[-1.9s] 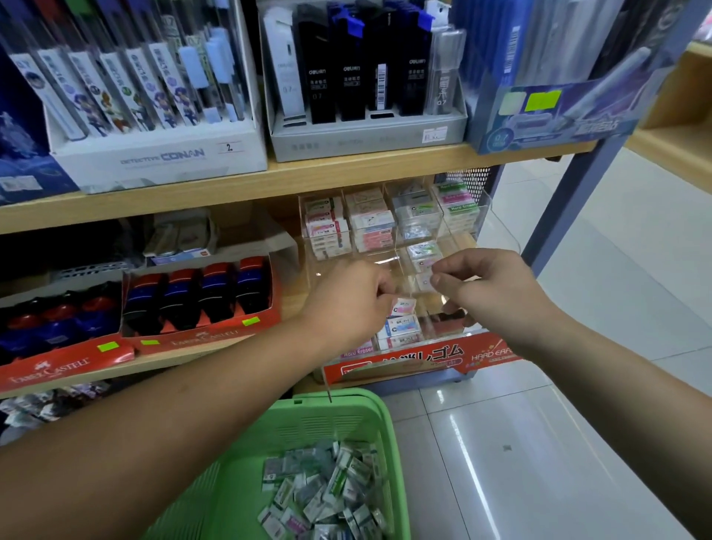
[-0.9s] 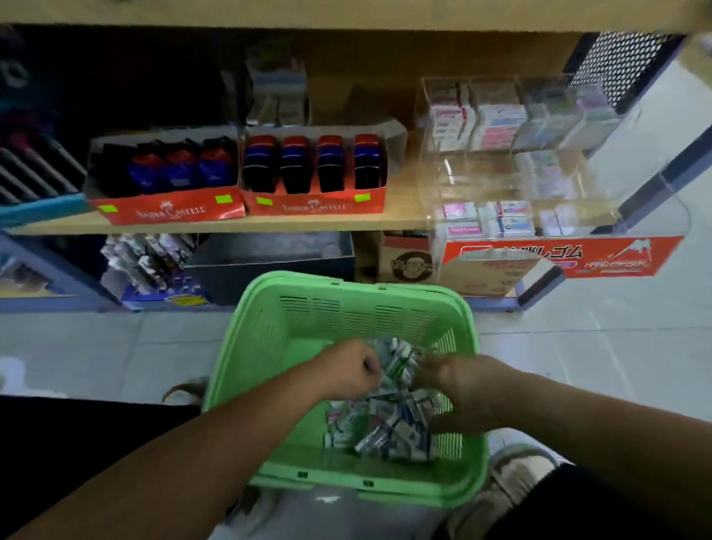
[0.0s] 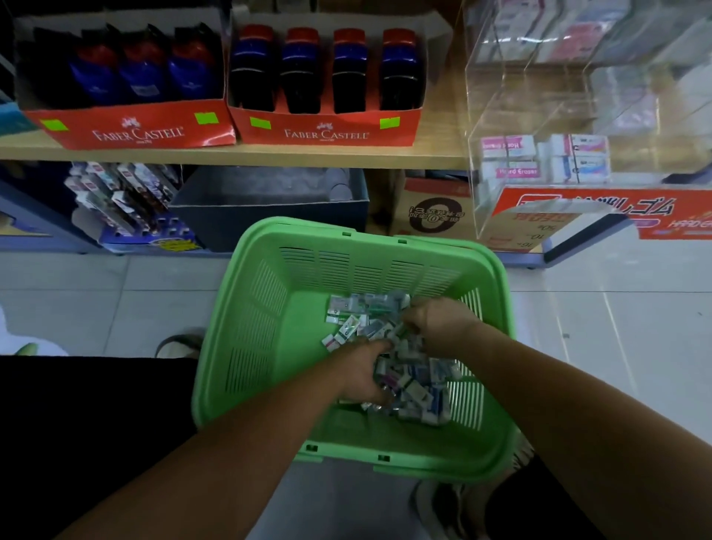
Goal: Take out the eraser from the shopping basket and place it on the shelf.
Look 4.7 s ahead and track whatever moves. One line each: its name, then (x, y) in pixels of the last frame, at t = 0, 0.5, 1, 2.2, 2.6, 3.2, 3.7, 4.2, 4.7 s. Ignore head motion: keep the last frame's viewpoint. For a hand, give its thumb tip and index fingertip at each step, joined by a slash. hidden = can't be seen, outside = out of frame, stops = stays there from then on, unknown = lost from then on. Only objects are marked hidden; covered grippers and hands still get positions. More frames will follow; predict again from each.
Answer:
small white eraser: hidden hidden hidden (515, 174) (705, 114) hidden hidden hidden hidden
pink-sleeved Hard Eraser: hidden hidden hidden (440, 228) (511, 158) (703, 125) outside (641, 67) (561, 88)
white eraser with light blue label: hidden hidden hidden (362, 252) (424, 206) (545, 175) (556, 146) (460, 140) (409, 147)
white eraser with green label: hidden hidden hidden (623, 207) outside outside outside (704, 152) (663, 106)
left hand: (393, 409)/(390, 346) (425, 382)/(407, 354) (416, 395)/(405, 372) (492, 202)/(491, 189) (537, 118)/(532, 123) (676, 110)/(666, 85) outside/(696, 33) (599, 63)/(599, 31) (550, 99)/(570, 60)
right hand: (419, 337)/(403, 321) (406, 329)/(406, 317) (405, 324)/(434, 326) (551, 152)/(541, 169) outside (699, 167)/outside outside/(702, 80) (644, 80)/(633, 98) (654, 35)/(632, 84)

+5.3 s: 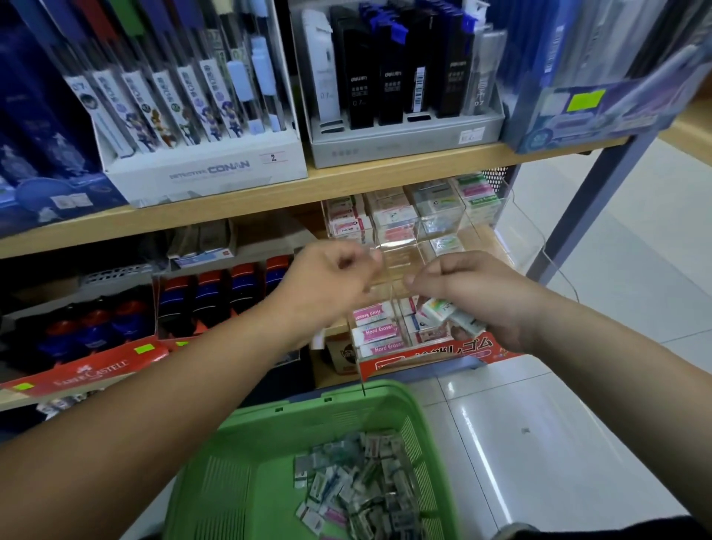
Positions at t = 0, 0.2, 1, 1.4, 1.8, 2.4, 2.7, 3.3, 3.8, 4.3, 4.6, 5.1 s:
white eraser with light blue label: (319, 337) (360, 299) (379, 290) (370, 287) (440, 316) (433, 317) (433, 317) (433, 317) (433, 317) hidden hidden hidden
white eraser with green label: (437, 311) (415, 346) (444, 316) (452, 297) (484, 295) (476, 291) (462, 294) (445, 282) (411, 295) (429, 316) stops
pink-sleeved Hard Eraser: hidden hidden (428, 314) hidden hidden hidden (474, 276) (471, 278) (454, 292) (444, 288) (390, 287) (383, 312)
white eraser with green label: (466, 324) (466, 324) (466, 326) (473, 316) (516, 311) (511, 311) (498, 316) (508, 306) (512, 313) (502, 310) (448, 306) (429, 276)
left hand: (376, 254)/(382, 275) (344, 219)/(380, 235) (364, 311)/(365, 276) (365, 302)/(366, 286) (422, 319)/(431, 309) (410, 306)/(431, 298) (460, 301)/(454, 276) (434, 295)/(443, 271) (420, 298)/(419, 281) (417, 294)/(426, 288) (399, 299)/(409, 262) (387, 342)/(378, 344)
right hand: (403, 285)/(415, 294) (360, 331)/(369, 322) (400, 286)/(397, 281) (429, 268)/(428, 286) (480, 279)/(479, 273) (485, 282)/(477, 267) (466, 296)/(462, 265) (475, 282)/(469, 264) (469, 284)/(471, 274) (467, 285)/(462, 274) (412, 289)/(404, 261) (419, 299)/(412, 254)

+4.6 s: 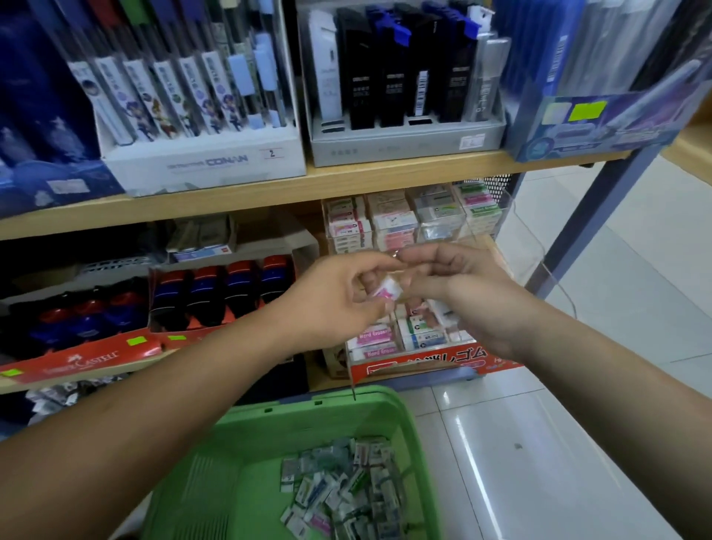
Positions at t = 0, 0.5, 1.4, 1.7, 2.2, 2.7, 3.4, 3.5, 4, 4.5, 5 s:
pink-sleeved Hard Eraser: (386, 292) (379, 317) (368, 317) stops
white eraser with green label: (443, 313) (425, 282) (378, 295) (373, 288) (426, 305) (424, 304) (418, 305) stops
left hand: (394, 303)/(406, 267) (380, 347)/(371, 348) (357, 304)/(353, 280) (372, 291)/(362, 272) (426, 301)/(427, 298) (414, 298)/(416, 306) (396, 312)/(407, 294) (370, 324)/(377, 316) (321, 518)/(325, 483) outside/(304, 534) outside/(326, 509)
right hand: (408, 294)/(401, 266) (414, 304)/(409, 259) (394, 305)/(389, 293) (391, 295)/(392, 291) (450, 283)/(449, 282) (453, 280)/(454, 284) (436, 298)/(439, 298) (406, 324)/(412, 325) outside/(337, 489) outside/(337, 485) (359, 512)/(353, 497)

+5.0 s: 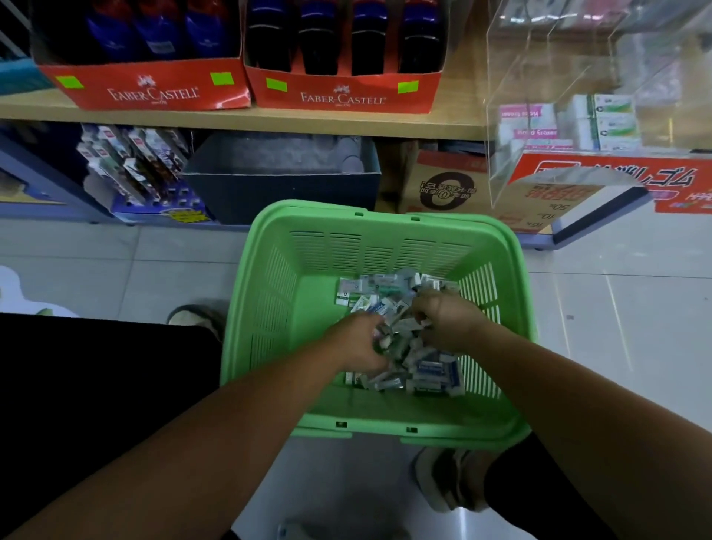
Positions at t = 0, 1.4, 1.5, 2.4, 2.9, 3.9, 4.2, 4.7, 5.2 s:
blue-sleeved Hard Eraser: hidden hidden (385, 316) (385, 253) (498, 146) (635, 35) outside (574, 99) (574, 99)
blue-sleeved Hard Eraser: hidden hidden hidden hidden (556, 189) (670, 108) (694, 92) outside outside
white eraser with light blue label: hidden hidden hidden hidden (455, 124) (597, 12) outside (594, 54) (615, 13)
white eraser with green label: hidden hidden hidden (363, 299) (408, 226) (508, 141) (501, 95) hidden hidden
left hand: (389, 366)/(386, 325) (401, 341)/(388, 316) (395, 334)/(382, 309) (390, 276)/(394, 244) (490, 150)/(491, 147) (612, 63)/(603, 64) (588, 1)/(594, 2) (563, 89)/(573, 90) (607, 67)/(591, 70)
right hand: (421, 332)/(417, 319) (411, 350)/(422, 285) (418, 350)/(422, 281) (426, 281)/(407, 255) (530, 194)/(510, 161) (644, 61)/(607, 80) (657, 50)/(655, 68) (703, 41)/(697, 51) (691, 40)/(685, 26)

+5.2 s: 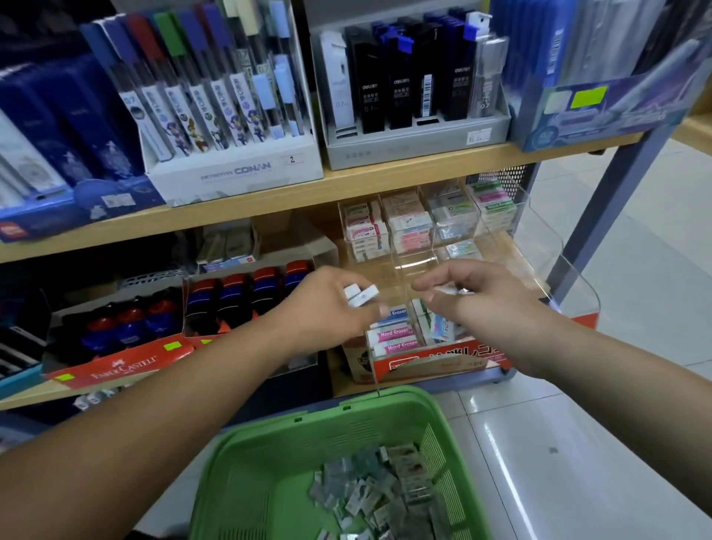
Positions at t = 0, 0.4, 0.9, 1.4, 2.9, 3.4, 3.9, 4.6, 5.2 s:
blue-sleeved Hard Eraser: (443, 323) (423, 312) (386, 306) (397, 323) hidden hidden (393, 330) stops
white eraser with light blue label: (364, 296) (354, 307) (333, 308) (370, 300) (446, 296) (455, 331) stops
white eraser with green label: hidden hidden hidden hidden hidden hidden (438, 294) (414, 305) (445, 316)
white eraser with green print: hidden hidden hidden (446, 303) (514, 288) (507, 294) (488, 293) (462, 293) (473, 278)
left hand: (390, 307)/(386, 307) (388, 325)/(373, 326) (380, 346)/(378, 323) (387, 320)/(386, 319) (434, 303)/(435, 298) (438, 326)/(447, 329) (447, 297)/(445, 257) (408, 335)/(395, 296) (443, 306)/(435, 305)
right hand: (423, 290)/(414, 286) (393, 302)/(384, 289) (401, 288)/(406, 310) (432, 297)/(419, 277) (498, 276)/(491, 253) (500, 291)/(485, 261) (445, 292)/(449, 297) (458, 292)/(455, 273) (479, 269)/(482, 275)

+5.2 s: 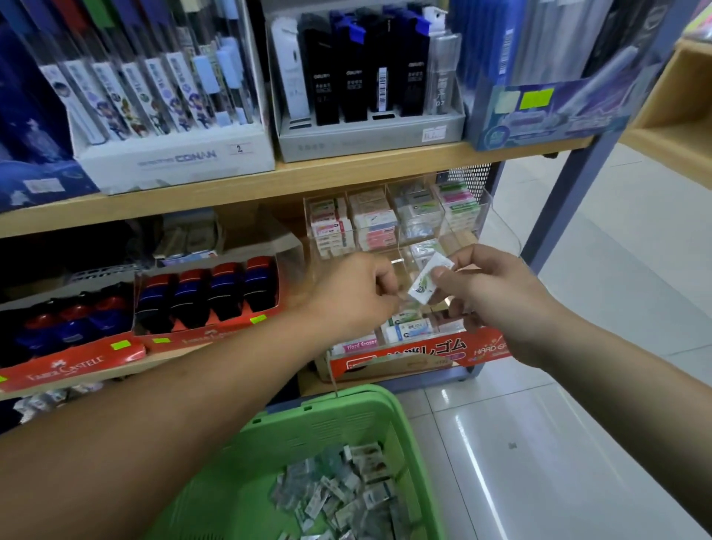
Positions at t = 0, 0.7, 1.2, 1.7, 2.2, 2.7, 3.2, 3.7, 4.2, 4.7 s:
white eraser with green print: (429, 277) (404, 264) (476, 271) hidden hidden hidden hidden hidden hidden hidden
white eraser with red-pink label: hidden (463, 278) (539, 253) (559, 263) (534, 284) (478, 274) (444, 270) (409, 290) (408, 291) hidden
white eraser with red-pink label: hidden (472, 287) (502, 286) (533, 285) (566, 283) (529, 274) (502, 273) (459, 281) (439, 282) (402, 279)
left hand: (401, 305)/(393, 303) (408, 273)/(408, 261) (463, 284)/(466, 268) (515, 297)/(510, 300) (512, 261)/(520, 261) (455, 273)/(459, 262) (432, 275)/(425, 261) (414, 291)/(408, 279) (397, 284)/(409, 271) (399, 308)/(386, 284)
right hand: (435, 268)/(439, 274) (437, 262)/(430, 261) (525, 243)/(519, 255) (550, 266)/(539, 272) (509, 277)/(526, 263) (517, 271)/(509, 259) (498, 263)/(505, 264) (457, 271)/(458, 267) (447, 278)/(449, 275) (434, 273)/(412, 266)

